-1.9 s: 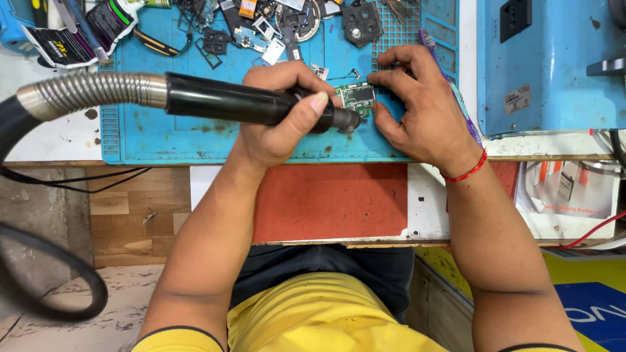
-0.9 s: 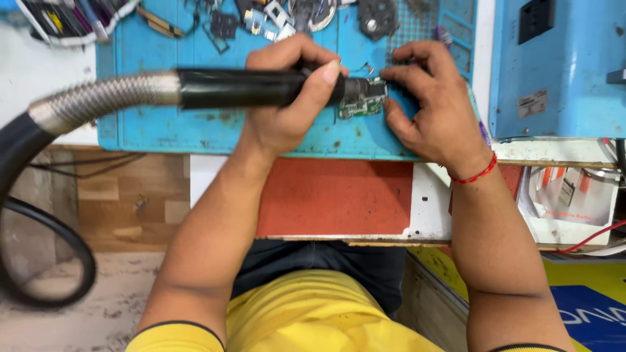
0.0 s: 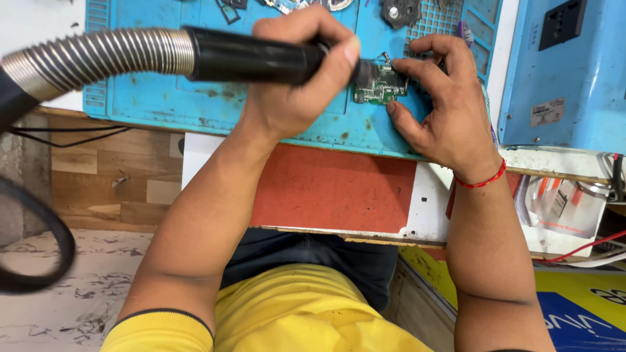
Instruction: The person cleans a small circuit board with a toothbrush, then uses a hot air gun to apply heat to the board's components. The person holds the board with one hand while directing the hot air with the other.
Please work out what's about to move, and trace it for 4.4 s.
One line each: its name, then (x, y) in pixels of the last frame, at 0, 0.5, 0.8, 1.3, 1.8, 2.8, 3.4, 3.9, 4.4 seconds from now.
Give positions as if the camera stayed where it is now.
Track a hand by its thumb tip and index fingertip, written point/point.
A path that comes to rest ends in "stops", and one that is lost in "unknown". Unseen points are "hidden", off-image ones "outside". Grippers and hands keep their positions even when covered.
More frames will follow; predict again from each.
black hot air gun with hose: (249, 58) (238, 60) (256, 78) (245, 63) (257, 74) (255, 73) (263, 82) (259, 80) (250, 69)
left hand: (356, 62)/(352, 60) (353, 56)/(350, 54) (365, 60)/(360, 54) (356, 54)/(355, 52) (366, 66)/(362, 57) (368, 67)/(363, 58) (371, 72)/(369, 64) (366, 70)/(361, 62) (362, 67)/(361, 59)
right hand: (392, 107)/(401, 70) (405, 101)/(409, 64) (405, 103)/(410, 64) (404, 107)/(405, 67) (408, 99)/(412, 65) stops

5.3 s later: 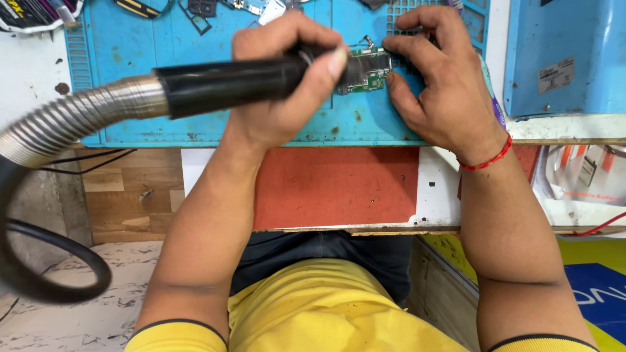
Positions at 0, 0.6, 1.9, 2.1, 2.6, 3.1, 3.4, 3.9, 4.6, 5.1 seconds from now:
black hot air gun with hose: (227, 84) (214, 76) (218, 80) (214, 71) (218, 86) (216, 79) (214, 73) (230, 84) (227, 90) (224, 83)
left hand: (334, 58)/(334, 48) (322, 44)/(324, 39) (331, 56)/(334, 56) (329, 53)/(333, 50) (332, 53)/(333, 43) (327, 43)/(331, 38) (325, 46)/(327, 42) (331, 55)/(332, 50) (333, 65)/(335, 53) (325, 45)/(328, 39)

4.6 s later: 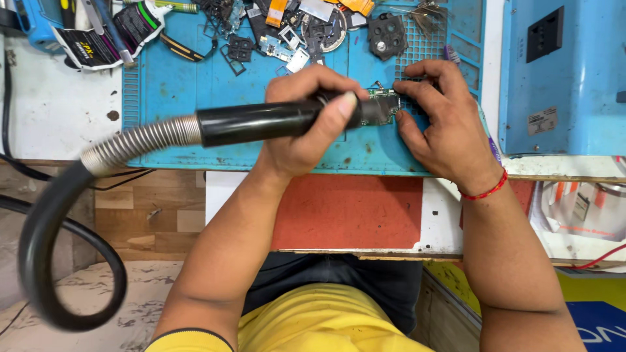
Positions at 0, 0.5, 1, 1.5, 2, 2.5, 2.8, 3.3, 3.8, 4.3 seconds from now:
left hand: (349, 105)/(351, 94) (344, 89)/(346, 83) (354, 101)/(353, 95) (353, 99)/(354, 91) (353, 95)/(352, 88) (350, 96)/(351, 90) (345, 90)/(347, 83) (354, 109)/(357, 100) (348, 101)/(348, 97) (350, 106)/(349, 93)

